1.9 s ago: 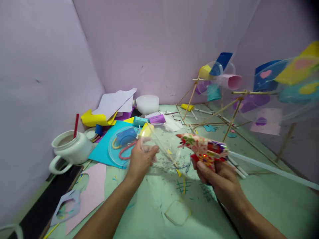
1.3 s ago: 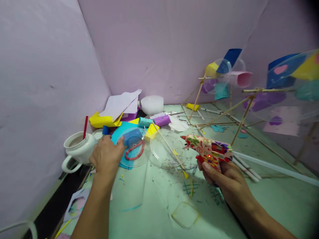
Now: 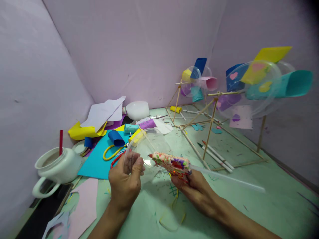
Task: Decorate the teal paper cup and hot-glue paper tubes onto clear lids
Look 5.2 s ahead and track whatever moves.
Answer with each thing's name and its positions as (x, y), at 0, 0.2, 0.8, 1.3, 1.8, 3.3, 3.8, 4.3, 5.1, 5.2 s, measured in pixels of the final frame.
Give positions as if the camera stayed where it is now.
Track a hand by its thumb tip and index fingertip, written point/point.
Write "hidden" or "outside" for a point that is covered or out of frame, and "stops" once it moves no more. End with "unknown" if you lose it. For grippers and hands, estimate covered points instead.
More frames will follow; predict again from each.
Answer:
floral hot glue gun: (172, 165) (173, 164) (169, 176) (173, 163) (172, 164) (171, 166) (170, 168) (170, 172) (172, 166) (172, 166)
clear plastic lid: (139, 154) (146, 157) (146, 161) (140, 155) (144, 158) (146, 155) (145, 158) stops
left hand: (142, 157)/(138, 156) (142, 162)/(141, 160) (141, 160)/(140, 160) (135, 156)/(133, 153) (139, 159)/(138, 157) stops
right hand: (172, 176)/(162, 169) (169, 179)/(163, 179) (173, 175)/(165, 168) (169, 179)/(179, 196) (168, 179)/(159, 174) (168, 183)/(160, 174) (173, 180)/(165, 166) stops

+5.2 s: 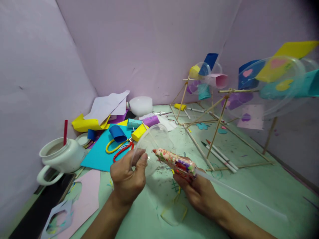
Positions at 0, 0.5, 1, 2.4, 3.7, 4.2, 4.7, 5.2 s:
floral hot glue gun: (176, 163) (177, 162) (179, 160) (173, 169) (188, 164) (246, 149) (240, 148) (233, 148)
clear plastic lid: (160, 142) (160, 142) (160, 142) (160, 142) (160, 142) (160, 142) (160, 142) (152, 147)
clear plastic lid: (149, 153) (149, 153) (145, 151) (148, 154) (151, 157) (136, 150) (122, 144) (113, 139)
left hand: (144, 155)/(145, 155) (144, 155)/(145, 154) (140, 153)/(140, 151) (145, 154)/(145, 153) (145, 171)/(144, 164) unknown
right hand: (176, 173)/(167, 161) (174, 174)/(165, 160) (175, 173)/(167, 162) (177, 178)/(169, 163) (201, 190)/(198, 194) (246, 150)/(246, 153) unknown

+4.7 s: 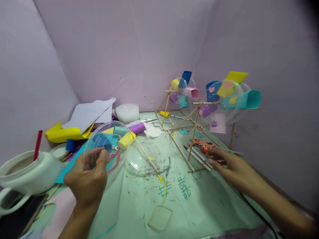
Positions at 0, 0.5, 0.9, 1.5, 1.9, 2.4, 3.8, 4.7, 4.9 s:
clear plastic lid: (143, 159) (139, 154) (150, 147) (131, 155) (123, 155) (127, 158) hidden (116, 151) (116, 152)
clear plastic lid: (107, 154) (98, 150) (116, 152) (126, 156) (120, 156) (126, 158) hidden (114, 152) (114, 153)
left hand: (107, 150)/(102, 149) (94, 148)/(92, 149) (111, 157)/(112, 150) (127, 160)/(124, 155) (114, 152)/(110, 148) (115, 153)/(115, 150) unknown

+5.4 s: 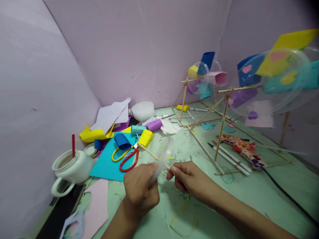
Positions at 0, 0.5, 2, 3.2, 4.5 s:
floral hot glue gun: (243, 149) (243, 149) hidden (182, 151) (168, 161)
clear plastic lid: (161, 160) (136, 151) (140, 155) (140, 162) (142, 157)
clear plastic lid: (160, 159) (134, 150) (139, 156) (145, 166) (145, 166)
wooden stick: (156, 157) (153, 162) (165, 145) stops
left hand: (153, 170)/(159, 169) (127, 156)/(128, 155) (131, 153)/(130, 155) (134, 152)/(132, 152) (135, 153)/(127, 149)

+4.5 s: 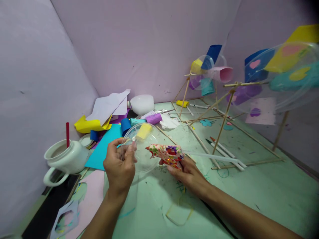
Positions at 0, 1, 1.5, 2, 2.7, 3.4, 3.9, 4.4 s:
floral hot glue gun: (167, 154) (170, 153) (170, 154) (171, 154) (176, 152) (172, 154) (176, 148) (185, 136)
left hand: (134, 144)/(126, 141) (140, 152)/(137, 148) (137, 151)/(128, 147) (138, 152)/(129, 147) (137, 152)/(130, 148) (140, 153)/(133, 147) (138, 149)/(127, 145) (134, 145)/(128, 142)
right hand: (166, 165)/(161, 162) (169, 164)/(164, 166) (169, 166)/(161, 158) (169, 166)/(164, 162) (172, 164)/(171, 164) (169, 167)/(167, 165) (173, 161)/(166, 158) (179, 143)/(183, 144)

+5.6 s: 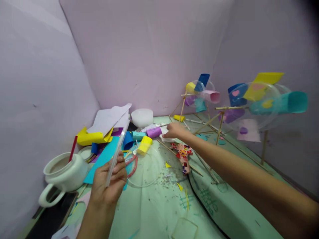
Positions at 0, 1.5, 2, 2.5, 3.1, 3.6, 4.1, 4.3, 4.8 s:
floral hot glue gun: (182, 154) (182, 154) (182, 154) hidden hidden (182, 153) (175, 148) (194, 142) (185, 169)
clear plastic lid: (118, 151) (146, 164) (155, 167) (144, 160) (166, 201) (146, 167) (142, 163) (136, 162) (151, 163)
white tissue: (166, 133) (150, 171) (162, 164) (171, 158) (108, 136) (111, 135) stops
left hand: (119, 161)/(119, 153) (135, 160)/(129, 160) (143, 160)/(137, 159) (127, 157)/(120, 155) (140, 171)/(142, 165) (130, 159)/(129, 155) (128, 158)/(125, 155) (123, 156)/(118, 154) (144, 166)/(137, 164)
right hand: (165, 132)/(168, 131) (151, 170)/(153, 173) unknown

